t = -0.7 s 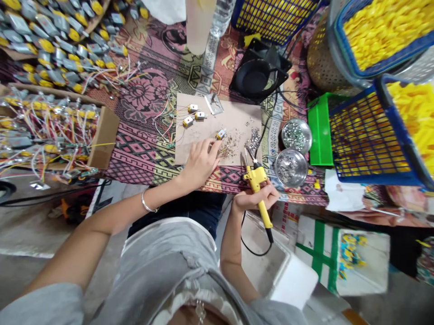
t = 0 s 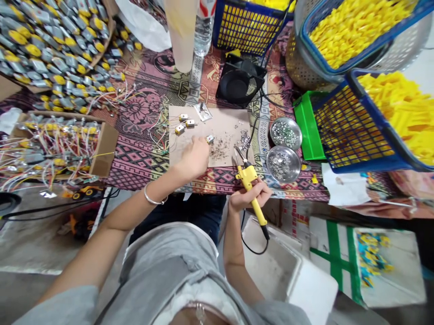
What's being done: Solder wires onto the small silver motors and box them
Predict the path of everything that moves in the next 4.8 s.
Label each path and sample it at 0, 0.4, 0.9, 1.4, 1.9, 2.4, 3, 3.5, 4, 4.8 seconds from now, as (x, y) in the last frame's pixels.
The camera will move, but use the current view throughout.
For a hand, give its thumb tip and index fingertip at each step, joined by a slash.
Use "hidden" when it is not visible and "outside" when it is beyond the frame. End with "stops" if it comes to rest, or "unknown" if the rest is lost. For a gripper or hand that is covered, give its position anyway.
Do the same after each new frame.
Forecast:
yellow soldering gun: (249, 181) (248, 182) (249, 182) (246, 180) (246, 178) (242, 172) (242, 172) (247, 173) (264, 171) (263, 172)
small silver motor with yellow cap: (210, 139) (210, 139) (208, 140) (201, 147) (133, 147) outside (39, 168) hidden hidden hidden
small silver motor with yellow cap: (180, 128) (180, 128) (180, 128) (180, 128) (180, 128) (180, 128) (180, 128) (180, 128) (183, 126) (162, 133)
left hand: (201, 152)/(200, 146) (203, 161)/(200, 161) (193, 148)/(194, 153) (195, 151)/(191, 158) (152, 164)/(147, 174) outside (28, 173)/(28, 178) (86, 144)/(89, 131) (182, 134)/(179, 127) (164, 138)/(164, 133)
right hand: (261, 185)/(256, 184) (260, 186)/(255, 184) (261, 186)/(256, 185) (260, 184)/(256, 187) (257, 179)/(253, 186) (253, 172)/(251, 179) (251, 172)/(250, 179) (258, 172)/(256, 177) (278, 175)/(272, 178) (278, 174)/(274, 175)

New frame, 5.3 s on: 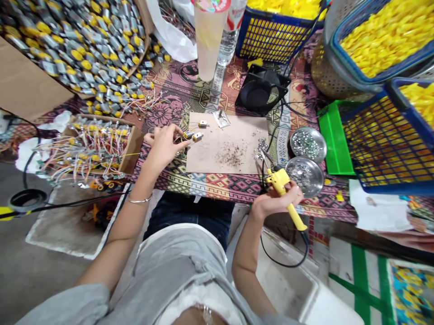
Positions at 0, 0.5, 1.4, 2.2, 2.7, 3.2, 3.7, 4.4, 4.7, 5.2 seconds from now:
yellow soldering gun: (279, 183) (279, 182) (282, 184) (289, 188) (288, 188) (287, 187) (290, 188) (289, 187) (289, 187) (287, 184)
small silver motor with yellow cap: (188, 136) (186, 135) (205, 144) (226, 147) (235, 149) (235, 151) (236, 151) (238, 152) (239, 152) (234, 147)
left hand: (187, 142)/(182, 137) (187, 137)/(185, 135) (205, 152)/(209, 137) (255, 148)/(255, 154) (232, 158)/(232, 160) (234, 153)/(239, 146) (252, 134)/(254, 135) (233, 153)/(241, 155) (235, 152)/(244, 151) (211, 148)/(208, 147)
right hand: (299, 187)/(291, 187) (298, 186)/(291, 186) (299, 189)/(293, 188) (304, 194)/(298, 193) (303, 194)/(298, 191) (303, 193)/(298, 190) (305, 195)/(300, 192) (304, 194)/(301, 190) (304, 194)/(300, 191) (304, 191)/(296, 188)

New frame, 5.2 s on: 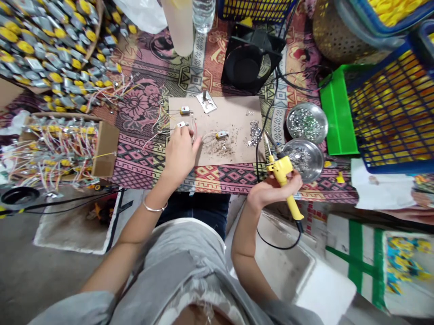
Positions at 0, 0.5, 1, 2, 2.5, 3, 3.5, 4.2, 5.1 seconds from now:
yellow soldering gun: (281, 172) (280, 171) (267, 175) (260, 174) (255, 176) (256, 176) (256, 177) (253, 176) (250, 177)
left hand: (197, 139)/(193, 137) (198, 136)/(200, 137) (208, 148)/(213, 150) (212, 151)/(218, 152) (213, 151)/(217, 154) (214, 153)/(217, 157) (213, 151)/(216, 154) stops
right hand: (300, 178)/(292, 174) (298, 177)/(290, 174) (294, 180)/(278, 178) (282, 179)/(271, 170) (274, 178)/(266, 176) (274, 179)/(266, 177) (276, 180)/(267, 177) (271, 178)/(263, 176) (265, 180)/(259, 178)

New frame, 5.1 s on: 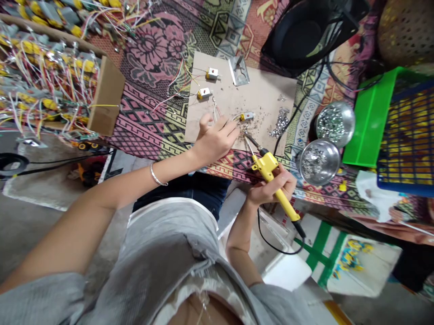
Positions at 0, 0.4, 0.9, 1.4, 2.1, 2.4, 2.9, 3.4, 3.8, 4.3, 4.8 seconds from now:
yellow soldering gun: (267, 169) (261, 171) (269, 173) (271, 174) (269, 172) (266, 172) (263, 171) (269, 174) (272, 174) (272, 174) (276, 174)
right hand: (286, 175)/(276, 171) (273, 178)/(267, 176) (285, 182)/(278, 175) (290, 181)/(279, 184) (287, 177)/(278, 181) (284, 177)/(274, 181) (277, 178)/(272, 182) (285, 182)/(276, 184) (292, 182)/(281, 182) (291, 184)/(281, 181) (297, 183)/(285, 181)

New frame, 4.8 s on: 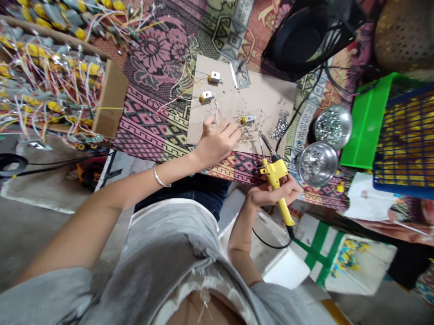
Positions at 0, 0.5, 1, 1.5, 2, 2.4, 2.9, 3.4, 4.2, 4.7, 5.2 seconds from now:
yellow soldering gun: (276, 175) (294, 168) (294, 170) (294, 170) (293, 169) (293, 169) (290, 166) (289, 165) stops
left hand: (234, 135)/(236, 142) (228, 132)/(231, 121) (247, 128)/(244, 131) (247, 126)/(245, 131) (240, 129)/(239, 133) (240, 132)/(240, 130) (221, 122)/(220, 120) (224, 111)/(222, 109) (229, 116)/(226, 118) (223, 115)/(223, 117) unknown
right hand: (297, 184)/(285, 182) (317, 178)/(303, 177) (314, 179)/(303, 175) (314, 178)/(303, 173) (314, 177)/(304, 173) (318, 176)/(303, 173) (316, 172)/(301, 168) (316, 171)/(299, 168) (316, 170)/(298, 166) stops

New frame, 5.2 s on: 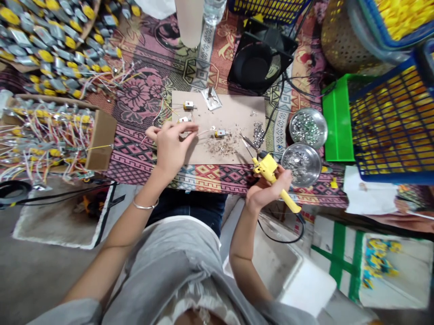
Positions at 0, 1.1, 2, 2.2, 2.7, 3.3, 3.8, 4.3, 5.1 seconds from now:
yellow soldering gun: (268, 170) (257, 177) (251, 179) (250, 179) (249, 184) (245, 185) (243, 184) stops
right hand: (291, 171)/(277, 169) (278, 177)/(267, 181) (268, 178)/(261, 178) (268, 178)/(260, 179) (267, 189)/(261, 187) (261, 189)/(255, 186) (256, 187)/(253, 185) (255, 187)/(253, 184) (253, 188)/(250, 188)

